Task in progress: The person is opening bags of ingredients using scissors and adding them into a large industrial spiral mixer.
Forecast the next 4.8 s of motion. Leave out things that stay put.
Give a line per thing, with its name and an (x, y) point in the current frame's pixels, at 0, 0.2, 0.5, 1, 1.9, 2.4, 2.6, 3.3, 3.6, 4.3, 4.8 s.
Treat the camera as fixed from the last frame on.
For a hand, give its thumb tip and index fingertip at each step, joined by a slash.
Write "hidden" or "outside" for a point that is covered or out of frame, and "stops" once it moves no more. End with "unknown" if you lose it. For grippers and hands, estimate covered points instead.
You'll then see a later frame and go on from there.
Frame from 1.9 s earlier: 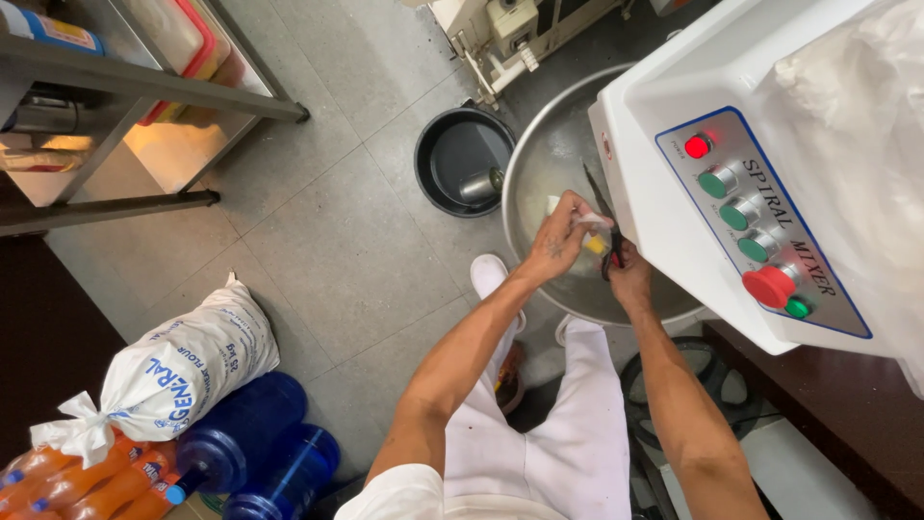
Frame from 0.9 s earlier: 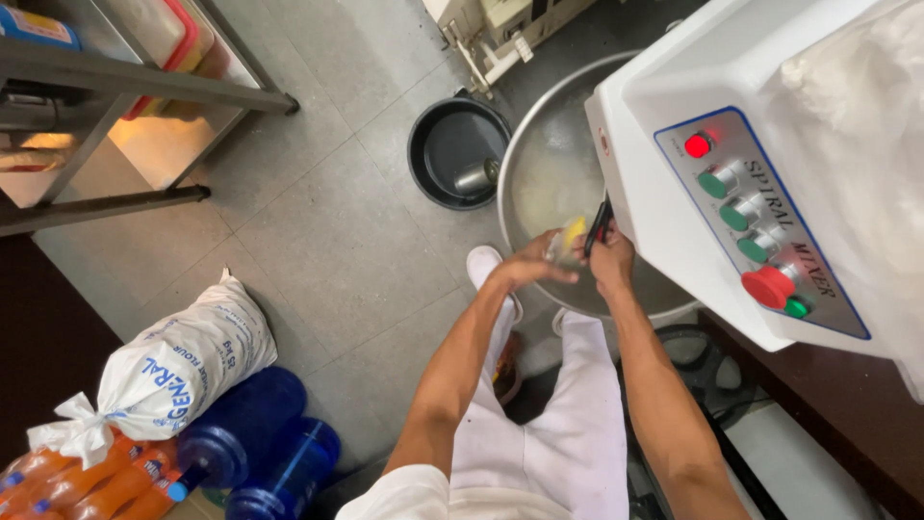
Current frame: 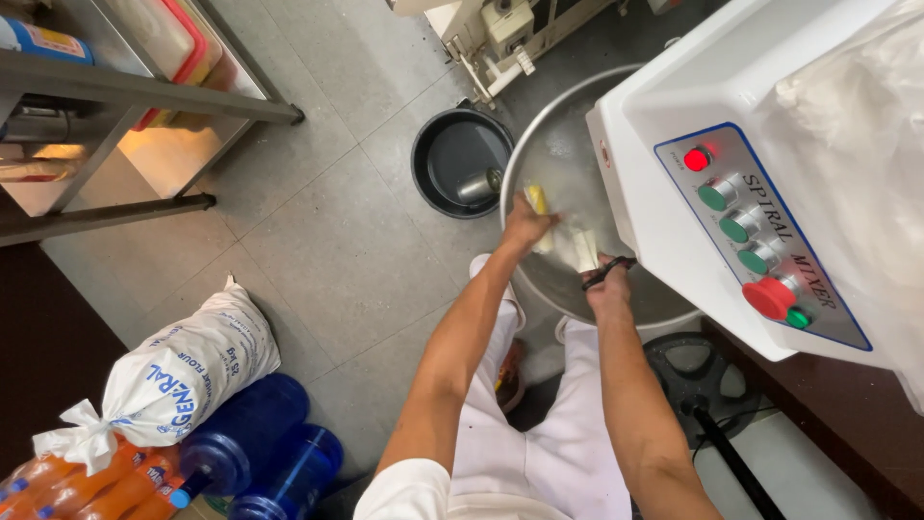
red and black scissors: (614, 266) (620, 262) (621, 261) (621, 263) (600, 253) (633, 270) (631, 265) (613, 272) (608, 263) (610, 274) (612, 271)
small clear bag of yellow and white fat: (557, 231) (570, 229) (572, 222) (575, 236) (567, 238) (585, 236) (586, 239) (564, 220) (577, 237) (569, 229) (576, 235)
left hand: (561, 208)/(526, 192) (564, 213)/(535, 192) (554, 215)/(533, 189) (551, 229)/(542, 204) (583, 243)/(571, 224) (551, 230)/(540, 205) (556, 231)/(550, 204) (573, 227)/(561, 212) (573, 242)/(550, 219) (578, 244)/(545, 219) (575, 252)/(548, 232)
right hand: (598, 251)/(601, 257) (606, 252)/(617, 258) (613, 259)/(618, 264) (620, 264)/(613, 267) (598, 225)/(583, 230) (633, 259)/(636, 261) (636, 264)/(635, 264) (602, 250)/(600, 257) (602, 236)/(603, 245) (602, 252)/(606, 257) (602, 258)/(610, 265)

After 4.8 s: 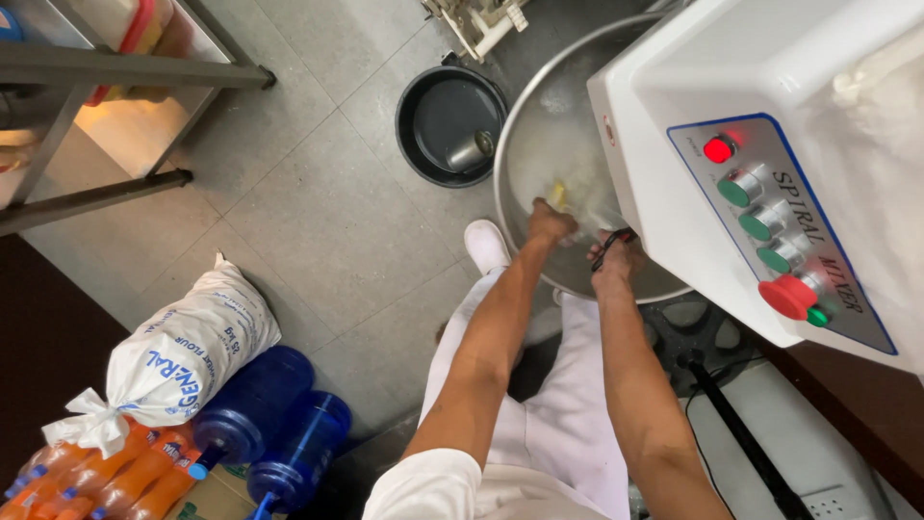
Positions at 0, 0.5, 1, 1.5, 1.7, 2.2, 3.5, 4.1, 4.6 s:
red and black scissors: (612, 243) (605, 314) (658, 339) (741, 493) outside hidden outside outside outside
small clear bag of yellow and white fat: (575, 207) (542, 195) (556, 375) (578, 486) (577, 504) outside outside hidden hidden
left hand: (574, 227)/(545, 204) (550, 227)/(531, 200) (571, 401)/(533, 402) (510, 443)/(558, 401) (544, 498)/(547, 427) outside unknown
right hand: (602, 230)/(610, 236) (596, 330)/(596, 351) (567, 401)/(633, 388) (599, 512)/(661, 481) outside/(684, 499) outside outside outside outside

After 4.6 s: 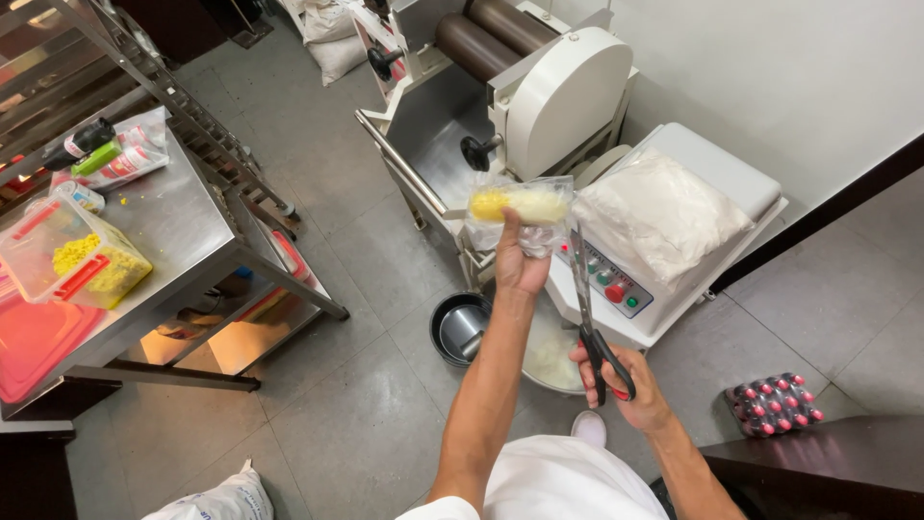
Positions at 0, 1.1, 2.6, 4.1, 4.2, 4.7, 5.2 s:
red and black scissors: (588, 324) (575, 311) (579, 334) (584, 324) (584, 323) (599, 333) (615, 356)
small clear bag of yellow and white fat: (518, 208) (508, 221) (514, 236) (539, 268) (533, 266) (523, 275) (519, 285)
left hand: (508, 211)/(527, 194) (494, 210)/(515, 201) (512, 240)/(514, 226) (551, 282)/(543, 266) (546, 281)/(538, 263) (537, 294)/(536, 271) (514, 299)/(521, 282)
right hand: (606, 364)/(571, 358) (601, 338)/(573, 349) (600, 372)/(587, 380) (596, 354)/(585, 359) (599, 356)/(587, 361) (628, 365)/(610, 373) (665, 366)/(627, 389)

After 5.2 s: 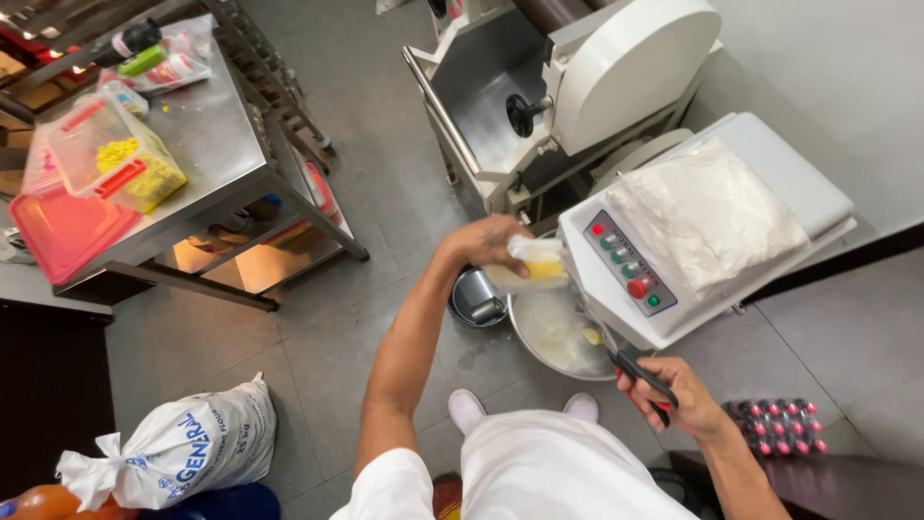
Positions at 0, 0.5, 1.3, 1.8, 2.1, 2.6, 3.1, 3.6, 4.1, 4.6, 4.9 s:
red and black scissors: (615, 355) (644, 306) (600, 338) (607, 364) (618, 381) outside (726, 483) (763, 286) (852, 183) (858, 111) (862, 119)
small clear bag of yellow and white fat: (531, 264) (498, 254) (565, 280) (587, 307) (587, 318) (623, 481) outside hidden hidden hidden hidden
large clear bag of white flour: (706, 217) (706, 217) (706, 217) (706, 217) (706, 217) (706, 217) (698, 205) (694, 231) (748, 202) (745, 169) (750, 182)
left hand: (525, 278)/(535, 261) (501, 265)/(500, 250) (566, 307)/(562, 314) (553, 315)/(528, 323) (404, 317)/(396, 325) (565, 234)/(568, 218) (643, 166)/(624, 170) (620, 217)/(605, 220) (694, 176)/(676, 195) (671, 156)/(663, 168) (668, 151)/(666, 160)
right hand: (665, 376)/(620, 389) (630, 343)/(628, 338) (563, 339)/(578, 345) (595, 346)/(603, 353) (606, 364)/(613, 368) outside unknown

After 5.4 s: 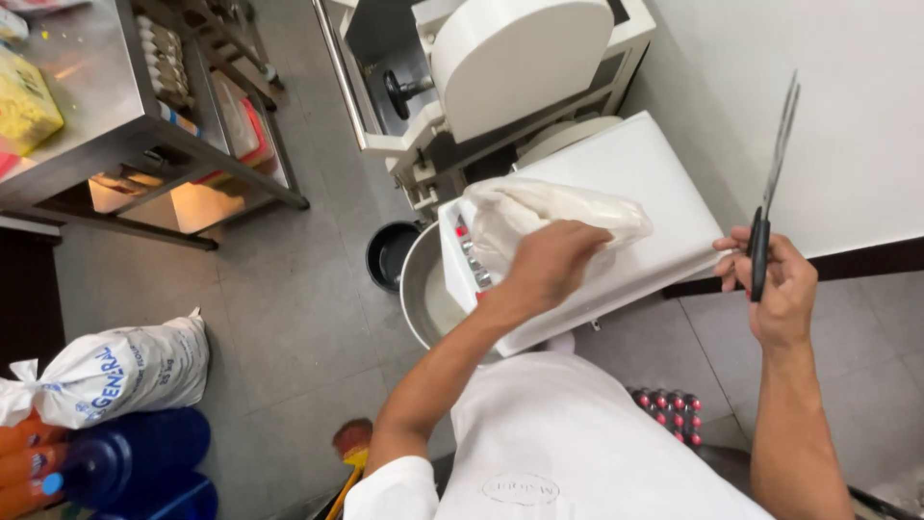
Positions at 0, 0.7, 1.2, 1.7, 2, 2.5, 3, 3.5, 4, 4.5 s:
red and black scissors: (764, 212) (704, 254) (707, 233) (759, 263) (733, 263) (714, 248) (699, 235) (671, 213) (700, 207) (709, 225)
large clear bag of white flour: (549, 221) (534, 212) (533, 210) (542, 225) (543, 225) (546, 224) (545, 223) (580, 221) (576, 219) (568, 228)
left hand: (592, 240)/(599, 234) (611, 252)/(602, 225) (621, 239)/(616, 241) (620, 238)/(613, 239) (623, 226)/(622, 231) (621, 224)/(620, 236) (643, 242)/(638, 238) (492, 221)/(498, 228) (499, 209)/(491, 214) (476, 217)/(477, 218)
right hand: (735, 254)/(736, 228) (681, 299)/(683, 273) (660, 277)/(675, 243) (759, 318)/(777, 271) (779, 315)/(773, 274) (765, 289)/(745, 266) (665, 263)/(696, 237) (616, 241)/(646, 245) (641, 229)/(673, 232) (643, 241)/(676, 247)

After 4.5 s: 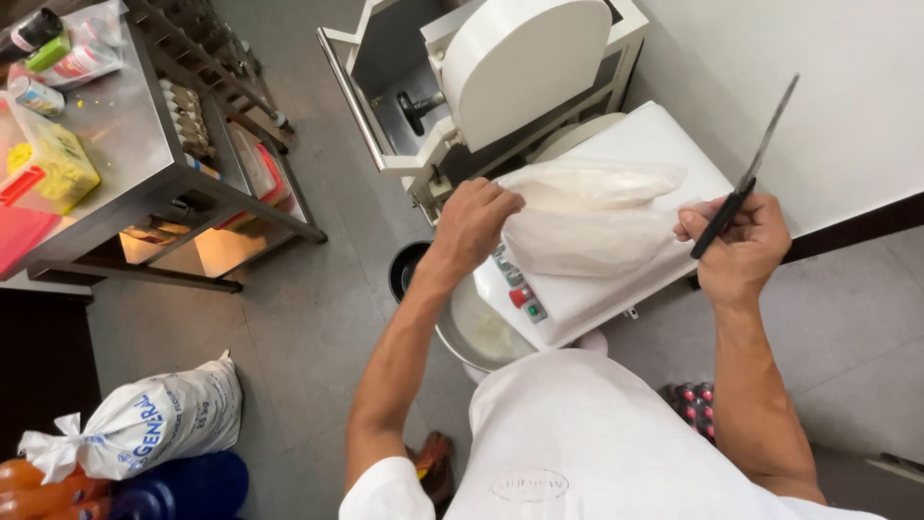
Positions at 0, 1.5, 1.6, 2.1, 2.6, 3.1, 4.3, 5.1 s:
red and black scissors: (749, 179) (773, 246) (762, 239) (745, 235) (654, 212) (782, 172) (718, 151) (753, 135)
large clear bag of white flour: (592, 220) (599, 202) (598, 204) (598, 207) (616, 216) (602, 212) (607, 209) (611, 210)
left hand: (511, 205)/(512, 206) (643, 198)/(642, 208) (645, 199)/(641, 211) (660, 196)/(663, 212) (633, 153)/(629, 165) (611, 165)/(595, 144) (647, 132)/(635, 132) (660, 130)/(656, 139)
right hand: (682, 205)/(718, 206) (826, 284)/(829, 246) (813, 277)/(817, 241) (792, 270)/(793, 241) (705, 244)/(694, 211) (797, 225)/(815, 177) (732, 192)/(733, 167) (809, 164)/(791, 122)

